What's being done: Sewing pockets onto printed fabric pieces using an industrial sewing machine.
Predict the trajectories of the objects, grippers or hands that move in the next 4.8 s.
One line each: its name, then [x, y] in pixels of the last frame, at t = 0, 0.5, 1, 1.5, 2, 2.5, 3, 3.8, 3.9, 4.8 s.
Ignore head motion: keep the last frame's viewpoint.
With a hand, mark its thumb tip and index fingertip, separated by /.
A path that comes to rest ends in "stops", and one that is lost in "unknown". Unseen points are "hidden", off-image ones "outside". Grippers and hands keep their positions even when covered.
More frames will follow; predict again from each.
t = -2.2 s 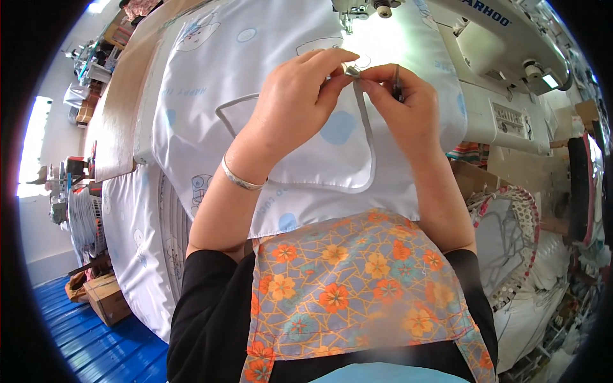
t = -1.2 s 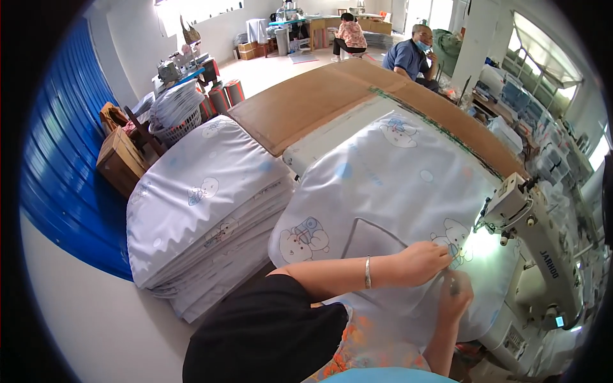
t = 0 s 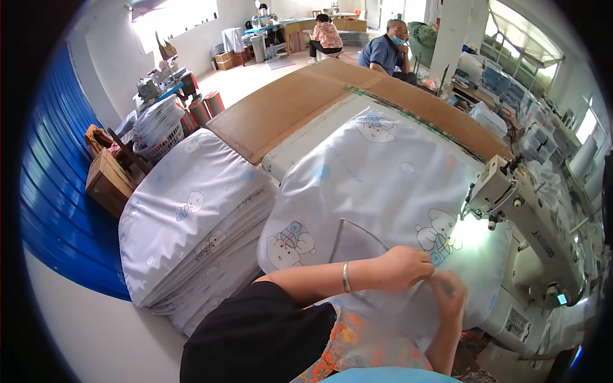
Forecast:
white pocket with gray trim: [380, 268] [384, 271] [380, 268] [376, 269] [386, 273] [406, 225] [405, 222] [411, 218] [411, 217] [417, 212]
white cartoon-printed fabric panel: [381, 211] [381, 211] [381, 211] [381, 211] [381, 211] [381, 211] [381, 211] [381, 211] [381, 211] [404, 237]
small dark thread snips: [447, 286] [448, 292] [444, 294] [444, 293] [453, 283] [469, 221] [462, 236] [446, 265] [445, 264] [443, 260]
left hand: [424, 278]/[423, 275] [424, 286]/[423, 283] [422, 286]/[418, 282] [417, 284]/[418, 283] [400, 254]/[405, 254] [440, 220]/[441, 213] [450, 239]/[455, 223] [450, 235]/[455, 223] [450, 233]/[456, 222] [274, 188]/[272, 191]
right hand: [432, 281]/[436, 280] [434, 287]/[439, 286] [431, 287]/[436, 287] [430, 287]/[436, 288] [443, 279]/[444, 280] [458, 222]/[463, 226] [460, 237]/[458, 227] [447, 265]/[447, 251] [446, 266]/[446, 251] [450, 260]/[446, 250]

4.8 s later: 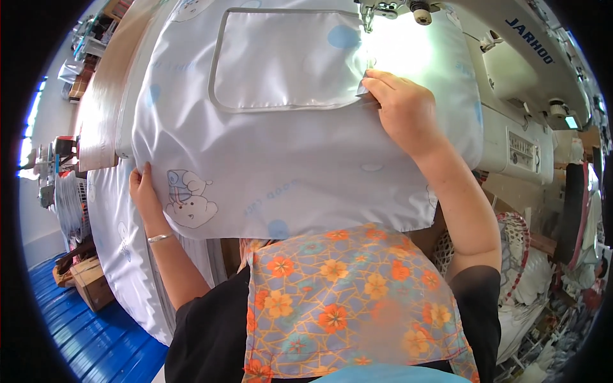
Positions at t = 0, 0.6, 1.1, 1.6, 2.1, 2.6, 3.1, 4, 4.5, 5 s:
white pocket with gray trim: [287, 59] [290, 49] [281, 50] [288, 50] [287, 50] [289, 41] [289, 26] [277, 31] [278, 39] [282, 49]
white cartoon-printed fabric panel: [305, 96] [303, 90] [295, 91] [309, 85] [312, 88] [315, 83] [318, 75] [317, 82] [320, 73] [321, 74]
small dark thread snips: [372, 99] [374, 104] [375, 108] [412, 132] [459, 198] [455, 206] [473, 206] [500, 173] [491, 189] [481, 207]
left hand: [146, 164]/[148, 166] [233, 106]/[244, 91] [320, 83]/[327, 70] [358, 91]/[371, 73] [357, 90]/[368, 78] [354, 76]/[366, 69] [350, 53]/[364, 45] [353, 47]/[358, 40] [355, 49]/[357, 40] [358, 53]/[358, 42]
right hand: [383, 94]/[368, 84] [377, 98]/[368, 86] [380, 101]/[368, 87] [415, 120]/[408, 105] [442, 192]/[445, 187] [439, 202]/[443, 195] [461, 198]/[461, 199] [494, 158]/[506, 147] [479, 169]/[491, 163] [466, 195]/[466, 186]

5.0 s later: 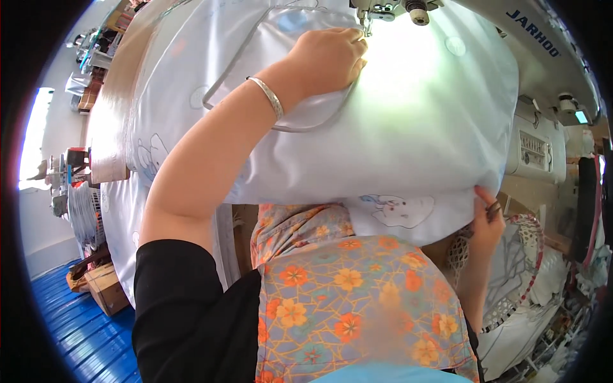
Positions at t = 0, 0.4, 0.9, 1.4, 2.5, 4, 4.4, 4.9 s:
white pocket with gray trim: [283, 59] [289, 58] [295, 52] [297, 51] [297, 42] [285, 32] [284, 33] [280, 44]
white cartoon-printed fabric panel: [326, 81] [328, 81] [327, 72] [325, 75] [330, 82] [326, 68] [322, 72] [309, 89]
small dark thread snips: [493, 211] [491, 208] [495, 214] hidden [446, 232] [510, 100] [407, 204] [450, 193]
left hand: [360, 58]/[360, 47] [360, 59]/[360, 49] [364, 62]/[364, 51] [366, 68]/[365, 56] [356, 76]/[366, 66] [348, 50]/[359, 43] [347, 51]/[356, 44] [356, 54]/[354, 50]
right hand: [477, 199]/[477, 189] [486, 192]/[490, 176] [487, 196]/[501, 177] [467, 216]/[466, 213] [455, 210]/[461, 202] [499, 102]/[509, 91] [391, 189]/[396, 177] [428, 187]/[426, 177]

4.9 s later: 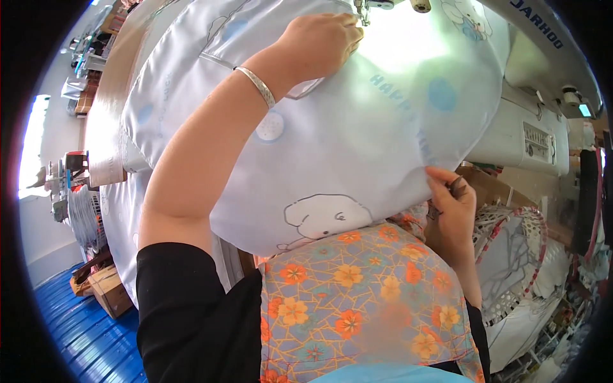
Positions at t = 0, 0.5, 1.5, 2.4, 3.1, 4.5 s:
white pocket with gray trim: [276, 36] [278, 50] [292, 54] [291, 29] [294, 18] [287, 4]
white cartoon-printed fabric panel: [306, 81] [306, 86] [306, 94] [302, 73] [300, 53] [252, 51]
small dark thread snips: [454, 187] [512, 128] [377, 112] [379, 69] [396, 46] [408, 64]
left hand: [355, 44]/[353, 41] [361, 48]/[359, 40] [210, 108]/[223, 90] [210, 73]/[224, 58] [218, 48]/[229, 37] [226, 120]/[234, 114]
right hand: [432, 181]/[430, 170] [490, 124]/[487, 113] [390, 106]/[374, 95] [385, 66]/[372, 53] [399, 47]/[381, 32] [385, 68]/[388, 45]

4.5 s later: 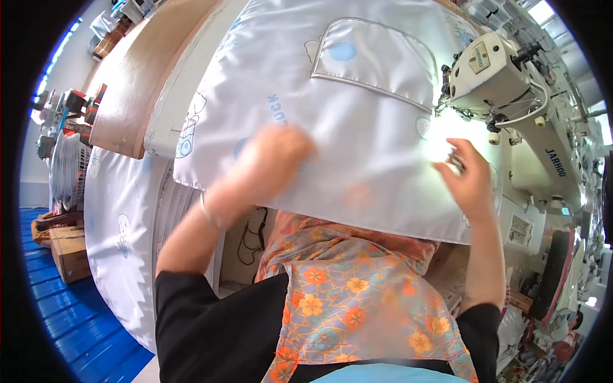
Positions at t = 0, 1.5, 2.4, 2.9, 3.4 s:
white cartoon-printed fabric panel: [350, 101] [353, 92] [356, 88] stops
small dark thread snips: [456, 162] [498, 218] hidden [515, 220] [502, 214]
left hand: [299, 153]/[308, 150] [320, 181]/[321, 171] [322, 181]/[320, 167] [316, 181]/[316, 169] [315, 180]/[315, 166]
right hand: [438, 158]/[446, 141] [497, 213]/[500, 208] unknown

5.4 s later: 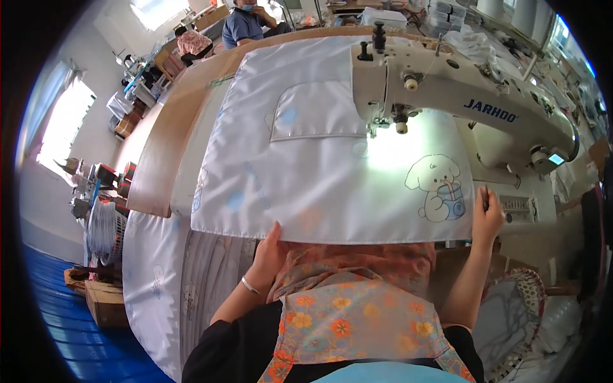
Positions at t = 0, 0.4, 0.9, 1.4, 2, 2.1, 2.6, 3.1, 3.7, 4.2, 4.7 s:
white pocket with gray trim: [321, 111] [299, 124] [294, 124] [258, 122] [221, 130] [219, 131] [192, 149] [178, 169] [173, 175] [190, 177] [209, 180]
white cartoon-printed fabric panel: [326, 142] [309, 158] [303, 162] [283, 155] [255, 147] [255, 148] [230, 152] [226, 180] [221, 184] [233, 115] [266, 172]
small dark thread snips: [485, 199] [483, 200] [491, 196] [491, 193] [409, 179] [375, 181] [286, 227] [306, 193] [272, 200] [316, 197] [370, 194]
left hand: [280, 227]/[301, 222] [225, 222]/[239, 212] [223, 221]/[234, 214] [213, 235]/[219, 225] [182, 262]/[187, 257] [186, 271]/[192, 264] [149, 261]/[152, 252] [171, 267]/[174, 259] [167, 275]/[170, 266] [98, 111]/[97, 81] [205, 254]/[202, 248]
right hand: [481, 194]/[484, 189] [480, 197]/[483, 190] [485, 190]/[489, 190] [485, 187]/[489, 188] [405, 181]/[401, 169] [372, 177]/[363, 162] [294, 214]/[278, 211] [311, 190]/[289, 180] [275, 209]/[263, 189] [271, 150]/[268, 148] [347, 194]/[346, 186]

